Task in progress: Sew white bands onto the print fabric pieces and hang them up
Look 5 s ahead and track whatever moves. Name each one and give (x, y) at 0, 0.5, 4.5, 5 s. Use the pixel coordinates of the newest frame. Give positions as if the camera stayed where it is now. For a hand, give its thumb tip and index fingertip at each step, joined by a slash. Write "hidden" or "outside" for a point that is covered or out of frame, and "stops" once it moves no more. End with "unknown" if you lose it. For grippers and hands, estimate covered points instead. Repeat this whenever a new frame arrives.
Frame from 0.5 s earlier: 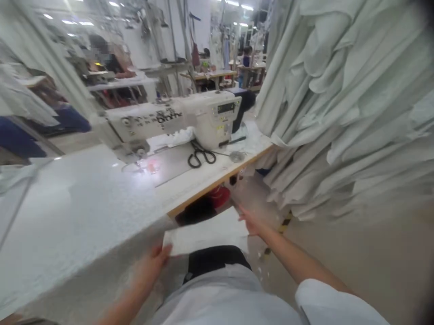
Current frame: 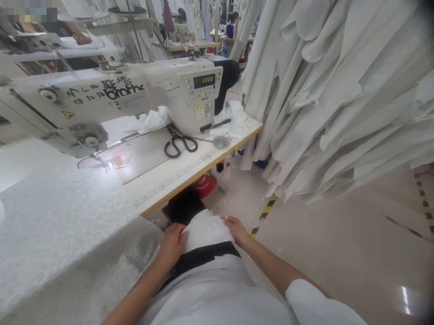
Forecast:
leopard print fabric piece: (61, 230) (61, 230) (40, 232) (37, 237)
white fabric band: (205, 231) (202, 225) (113, 212) (111, 219)
left hand: (188, 230)/(188, 230) (173, 225)/(170, 218) (102, 188)/(107, 176) (105, 197)/(109, 186)
right hand: (221, 216)/(218, 218) (227, 194)/(232, 203) unknown

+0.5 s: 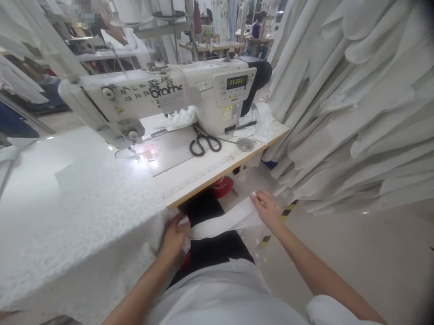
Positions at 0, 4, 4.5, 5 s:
leopard print fabric piece: (85, 226) (85, 207) (83, 212) (86, 221)
white fabric band: (220, 223) (143, 199) (141, 205) (143, 200)
left hand: (192, 218)/(189, 211) (134, 176)/(138, 166) (136, 185)/(140, 175) (132, 171)/(134, 162)

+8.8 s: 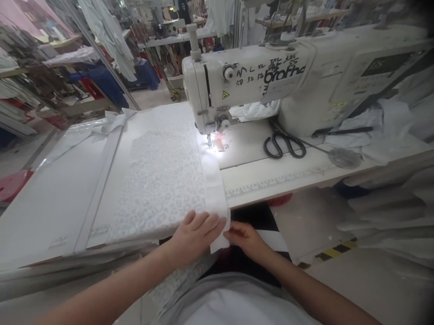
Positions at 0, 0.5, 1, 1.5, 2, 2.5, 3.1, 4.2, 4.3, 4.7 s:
leopard print fabric piece: (159, 190) (168, 194) (168, 194) (165, 190) (161, 180) (156, 160) (157, 139) (159, 186) (158, 189) (163, 193)
white fabric band: (213, 185) (217, 195) (217, 196) (215, 188) (210, 179) (204, 151) (192, 127) (143, 148) (138, 154) (138, 157)
left hand: (208, 234)/(225, 226) (219, 254)/(229, 251) (224, 262)/(232, 254) (221, 248)/(228, 243) (206, 196)/(210, 175) (207, 188)/(214, 175) (203, 165)/(210, 154) (161, 196)/(139, 214) (182, 183)/(173, 193) (205, 163)/(210, 155)
right hand: (224, 234)/(222, 238) (233, 252)/(232, 254) (234, 251)/(237, 263) (238, 253)/(232, 260) (229, 216)/(221, 223) (218, 178)/(216, 186) (213, 158)/(209, 158) (219, 160)/(212, 148) (213, 169)/(206, 156) (220, 157)/(217, 156)

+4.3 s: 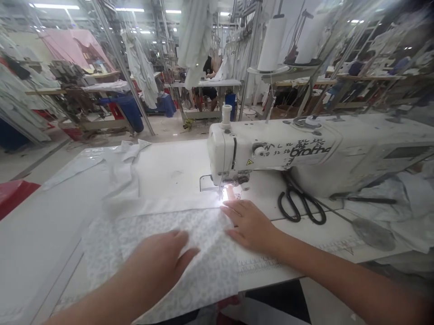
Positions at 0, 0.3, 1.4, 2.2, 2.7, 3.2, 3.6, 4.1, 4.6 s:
leopard print fabric piece: (163, 253) (167, 255) (173, 253) (176, 253) (176, 256) (132, 265) (119, 285) (129, 294) (130, 292)
white fabric band: (149, 204) (148, 204) (151, 199) (145, 196) (142, 198) (164, 241) (160, 258) (168, 261) (171, 260)
black scissors: (298, 200) (298, 200) (298, 200) (295, 198) (307, 205) (278, 320) outside outside outside
left hand: (192, 247)/(179, 257) (219, 218)/(225, 208) (216, 214)/(224, 201) (212, 192)/(217, 194) (213, 184)/(212, 187) (231, 297)/(227, 299) outside (229, 315)/(225, 320) (227, 313)/(221, 312)
right hand: (228, 229)/(221, 210) (237, 215)/(233, 212) (234, 215)/(225, 202) (288, 199)/(294, 197) (304, 211)/(310, 216) outside outside outside outside

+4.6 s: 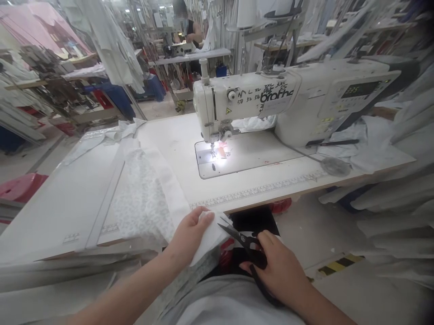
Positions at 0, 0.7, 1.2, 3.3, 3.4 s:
leopard print fabric piece: (148, 203) (148, 203) (158, 201) (156, 322) (199, 307)
white fabric band: (173, 188) (160, 171) (164, 173) hidden hidden
black scissors: (248, 246) (262, 169) (274, 157) stops
left hand: (215, 212)/(212, 217) (204, 184)/(204, 185) (202, 194)/(209, 185) unknown
right hand: (245, 258)/(258, 254) (266, 178)/(270, 170) (228, 236)/(211, 220) (253, 268)/(253, 278) (253, 268)/(252, 276)

